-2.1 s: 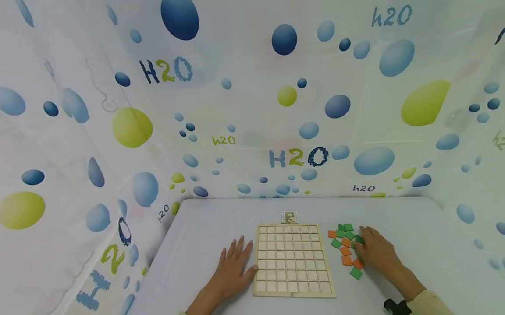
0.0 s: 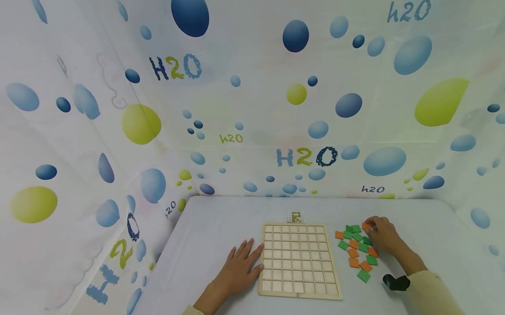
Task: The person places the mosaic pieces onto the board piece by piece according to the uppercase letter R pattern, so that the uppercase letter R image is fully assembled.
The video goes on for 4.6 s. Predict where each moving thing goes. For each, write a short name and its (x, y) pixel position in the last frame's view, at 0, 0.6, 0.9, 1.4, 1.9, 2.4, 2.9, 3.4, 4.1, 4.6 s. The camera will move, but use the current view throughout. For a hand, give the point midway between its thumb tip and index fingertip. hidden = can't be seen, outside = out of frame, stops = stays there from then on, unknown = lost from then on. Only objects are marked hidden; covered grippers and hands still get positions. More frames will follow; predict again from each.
orange square tile: (366, 227) (352, 219) (334, 218) (305, 226) (289, 233) (286, 236) stops
right hand: (361, 227) (346, 219) (326, 219) (297, 225) (281, 233) (279, 237) (283, 239) (323, 234) (341, 234) (340, 233)

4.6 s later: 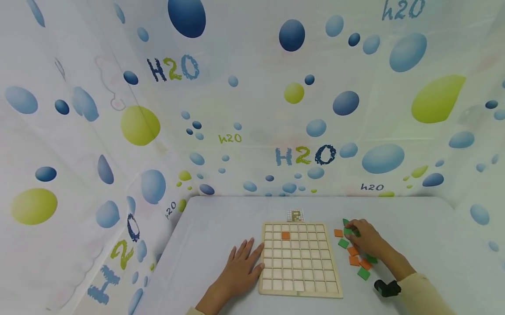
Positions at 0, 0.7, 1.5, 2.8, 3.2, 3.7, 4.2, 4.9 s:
green square tile: (348, 232) (348, 230) (325, 223) (294, 235) stops
right hand: (340, 232) (340, 230) (316, 223) (287, 235) (289, 238) (310, 232) (330, 232) (325, 230)

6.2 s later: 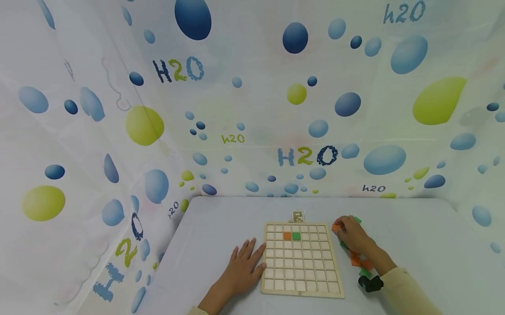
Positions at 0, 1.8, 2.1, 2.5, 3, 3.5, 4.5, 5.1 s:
orange square tile: (335, 227) (305, 236) stops
green quarter-circle tile: (347, 219) (347, 219) (347, 219) (347, 219) (341, 222) (340, 225) (337, 233) (321, 232)
right hand: (328, 228) (297, 238) (300, 236) (336, 218) (334, 222) (331, 225) (330, 235) (313, 233)

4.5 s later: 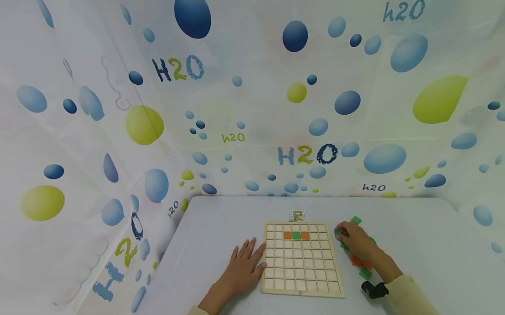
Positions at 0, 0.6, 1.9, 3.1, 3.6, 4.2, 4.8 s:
green quarter-circle tile: (338, 232) (322, 231) (314, 236) stops
green square tile: (356, 220) (356, 220) hidden (343, 225) (337, 229) (313, 228) (289, 243)
right hand: (330, 234) (314, 232) (328, 225) (335, 227) (329, 229) (304, 229) (281, 245)

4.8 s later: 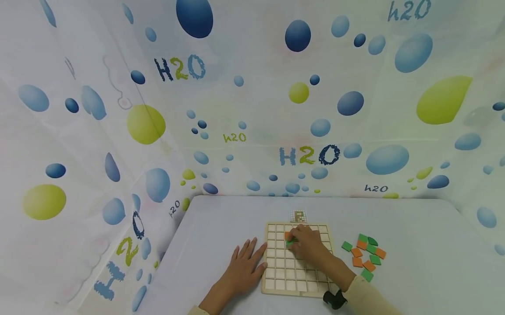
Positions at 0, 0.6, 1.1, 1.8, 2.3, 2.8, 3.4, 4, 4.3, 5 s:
green square tile: (346, 247) (346, 247) (346, 247) (346, 247) (345, 245) (343, 242) (344, 242) (343, 245) (339, 240) (318, 244)
right hand: (282, 246) (281, 247) (281, 247) (287, 247) (331, 240) (334, 242) (335, 243) (335, 246) (329, 241) (310, 246)

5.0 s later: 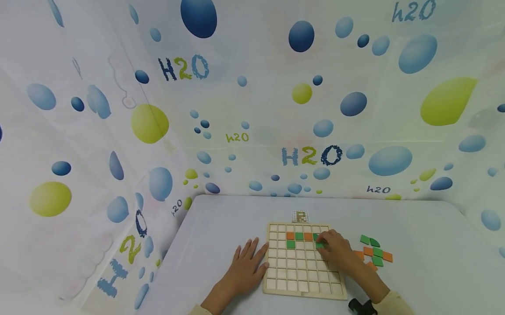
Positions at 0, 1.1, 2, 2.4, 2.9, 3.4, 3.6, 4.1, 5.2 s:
orange square tile: (359, 255) (359, 255) (357, 253) (354, 244) (351, 246) (343, 245) (343, 248) (339, 244) (293, 253)
right hand: (311, 246) (350, 240) (349, 250) (343, 245) (342, 247) (334, 245) (335, 248) (331, 244) (285, 253)

